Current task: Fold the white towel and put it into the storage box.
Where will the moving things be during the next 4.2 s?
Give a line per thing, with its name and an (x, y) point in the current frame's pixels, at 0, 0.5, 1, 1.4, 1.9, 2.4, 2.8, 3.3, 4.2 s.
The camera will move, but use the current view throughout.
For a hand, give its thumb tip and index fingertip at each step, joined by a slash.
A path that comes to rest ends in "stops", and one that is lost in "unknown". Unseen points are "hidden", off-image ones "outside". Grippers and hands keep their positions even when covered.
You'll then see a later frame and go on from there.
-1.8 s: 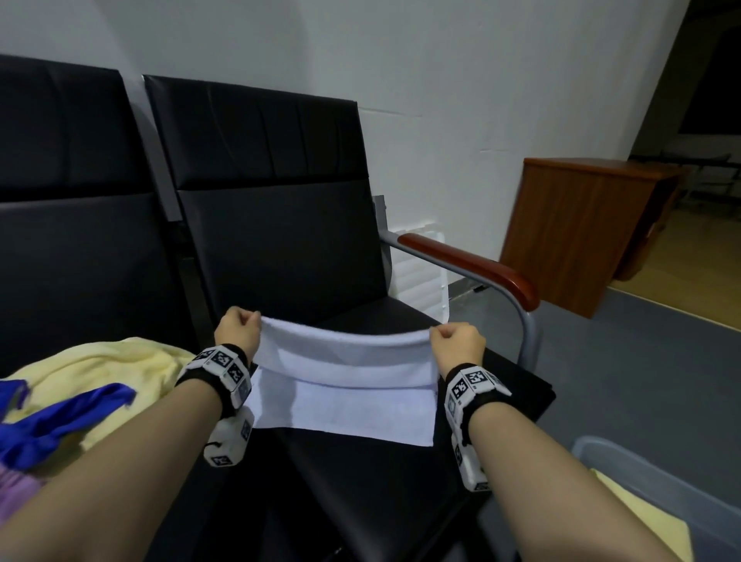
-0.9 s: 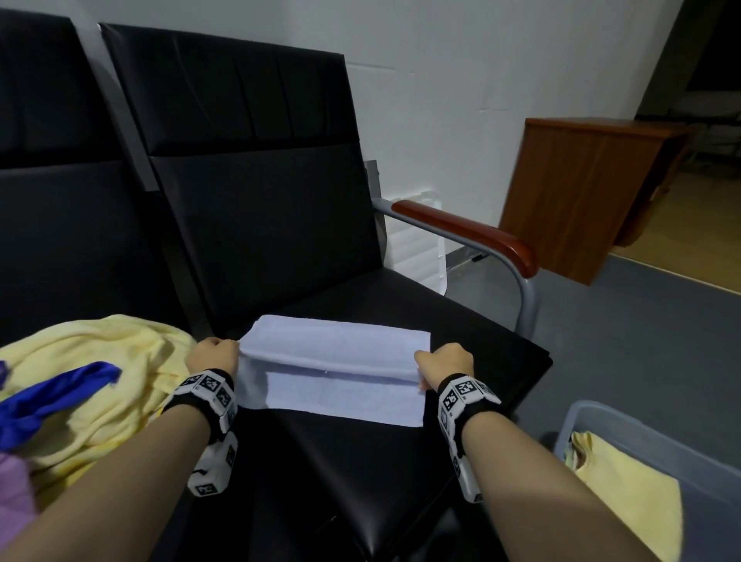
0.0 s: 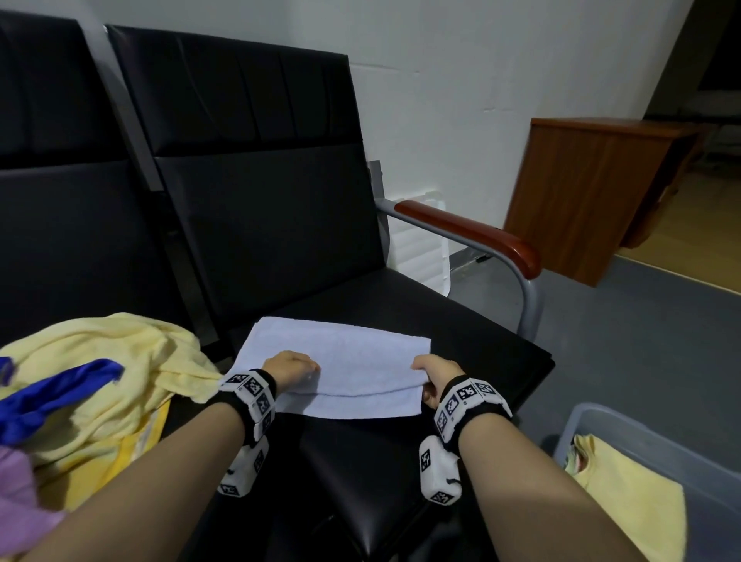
white striped towel: (338, 366) (395, 376) (419, 386) (369, 380) (379, 388) (376, 385) (375, 392) (426, 398) (552, 445)
left hand: (314, 367)/(319, 371) (381, 388)/(378, 391) (412, 379)/(418, 385) (335, 371)/(341, 377) (345, 380)/(339, 383) (334, 380)/(311, 380) (348, 395)/(324, 385) (399, 384)/(381, 373) (542, 429)/(533, 420)
right hand: (411, 370)/(413, 372) (474, 357)/(487, 360) (447, 341)/(446, 339) (378, 350)/(378, 342) (405, 364)/(395, 349) (409, 371)/(416, 382) (407, 378)/(418, 385) (476, 392)/(485, 394) (622, 459)/(613, 446)

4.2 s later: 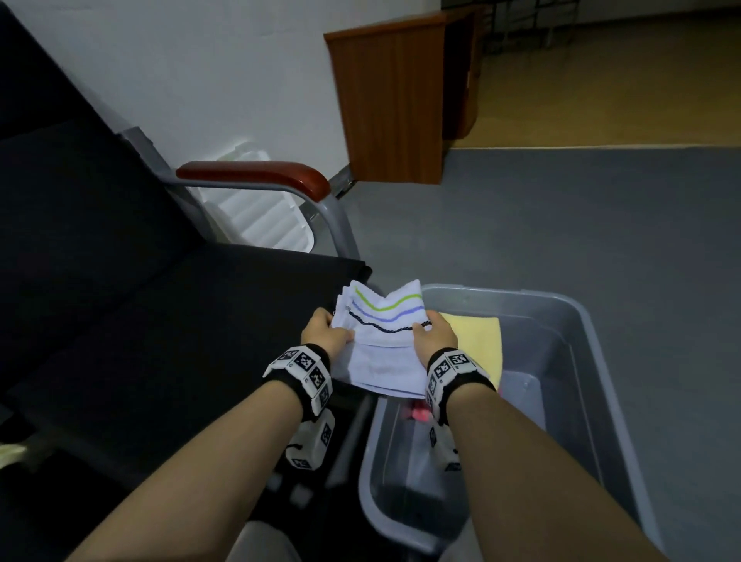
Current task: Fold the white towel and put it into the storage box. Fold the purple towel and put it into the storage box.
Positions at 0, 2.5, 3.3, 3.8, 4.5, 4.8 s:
white striped towel: (383, 338) (464, 351) stops
left hand: (350, 332)/(336, 329) (426, 334)/(435, 338) (273, 354)/(288, 355) (40, 459)/(79, 442) outside outside

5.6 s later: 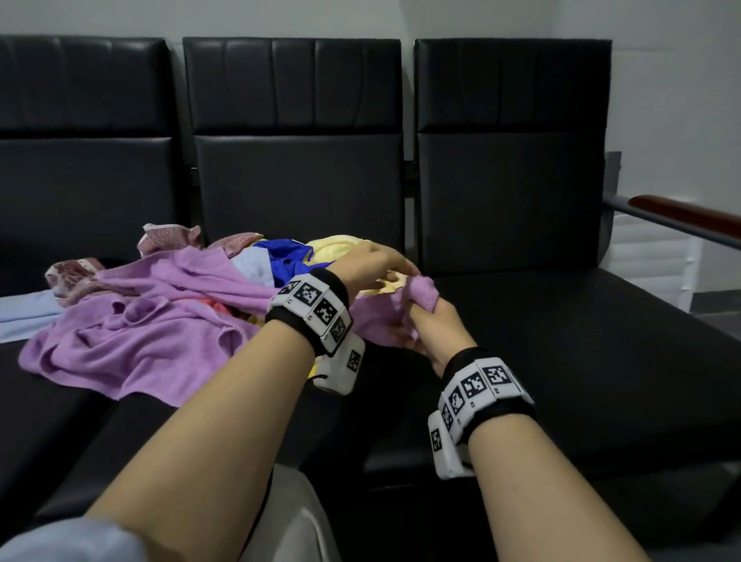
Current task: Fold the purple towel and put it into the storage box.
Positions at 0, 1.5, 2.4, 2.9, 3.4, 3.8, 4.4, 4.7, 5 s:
purple towel: (237, 287) (464, 313) (477, 357) (474, 356) (459, 366) (446, 366) (456, 368) (470, 358) (474, 338)
left hand: (410, 266)/(418, 278) (426, 245)/(433, 260) (397, 270)/(401, 272) (380, 269)/(375, 255) (352, 270)/(354, 265) (348, 265)/(348, 258) (365, 275)/(357, 273) (357, 235)/(349, 240) (344, 190)/(337, 191)
right hand: (403, 296)/(396, 300) (439, 302)/(433, 318) (573, 311)/(557, 317) (585, 318)/(567, 331) (512, 366)/(549, 330) (524, 377)/(549, 346) (556, 348)/(557, 347) (573, 316)/(563, 315) (600, 276)/(591, 267)

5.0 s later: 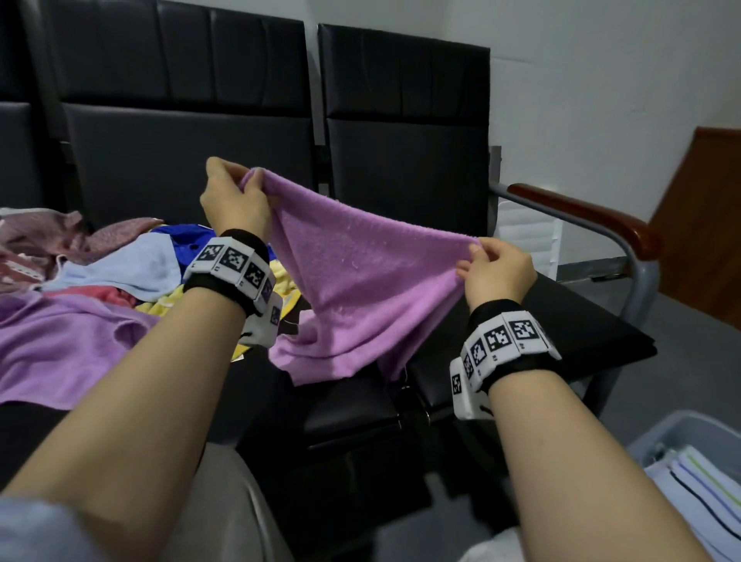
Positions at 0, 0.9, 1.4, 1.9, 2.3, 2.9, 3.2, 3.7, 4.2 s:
purple towel: (359, 282) (395, 240) (412, 254) (418, 298) (416, 323) (418, 335) (421, 335) (422, 337) (456, 337)
left hand: (249, 167)/(242, 169) (243, 66)/(232, 68) (282, 67)/(274, 71) (341, 185)/(336, 187) (331, 248)/(323, 246) (331, 293)/(317, 284) (351, 296)/(343, 294) (404, 325)/(399, 328) (444, 338)/(436, 334)
right hand: (476, 244)/(470, 237) (565, 127)/(568, 113) (588, 136)/(596, 127) (519, 229)/(518, 228) (509, 291)/(512, 298) (504, 343)/(491, 352) (501, 351)/(505, 355) (489, 354)/(503, 354) (519, 333)/(523, 331)

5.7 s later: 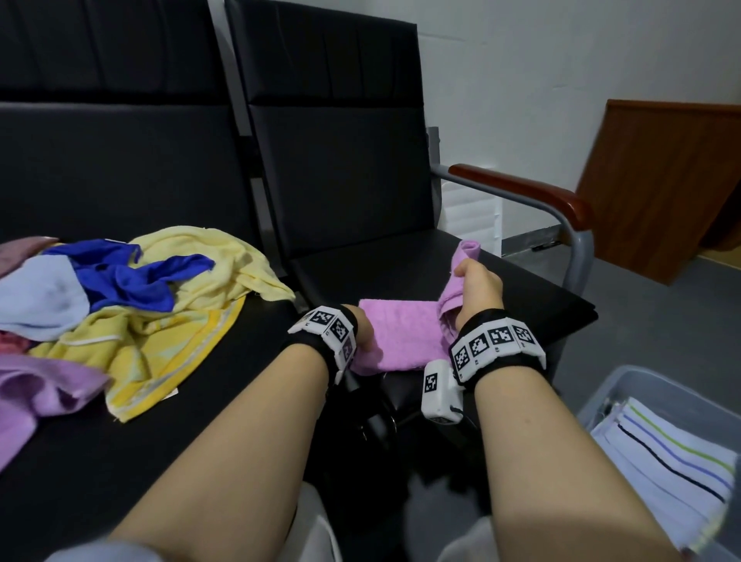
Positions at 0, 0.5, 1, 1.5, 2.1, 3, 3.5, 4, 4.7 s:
purple towel: hidden hidden (436, 332) (418, 334) (377, 337) (392, 339) (405, 348) (450, 355) (562, 396)

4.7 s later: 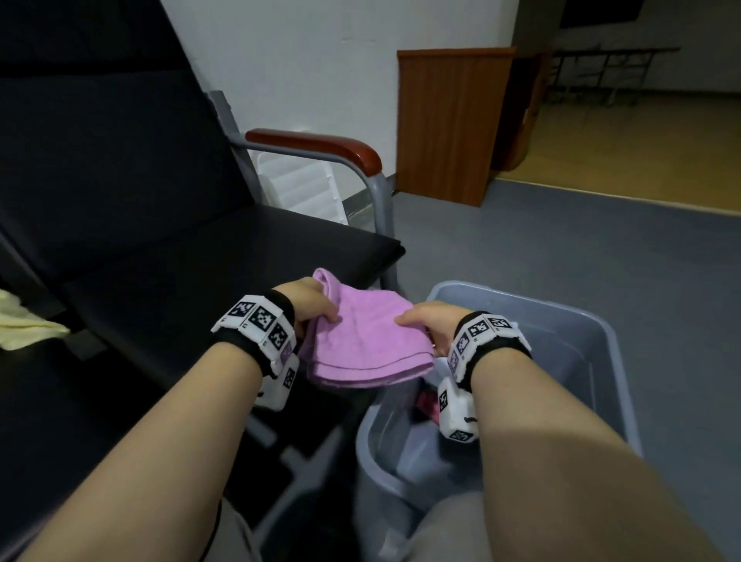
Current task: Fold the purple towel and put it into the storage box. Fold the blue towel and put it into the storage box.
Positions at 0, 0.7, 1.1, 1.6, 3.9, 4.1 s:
purple towel: (366, 334) (485, 335) (484, 325) (468, 334) hidden hidden
left hand: (341, 321)/(328, 305) (465, 321)/(452, 314) (454, 307)/(451, 304) (456, 305)/(457, 310) outside outside
right hand: (389, 326)/(398, 324) (521, 332)/(521, 338) (516, 321)/(521, 323) (482, 313)/(484, 315) outside outside

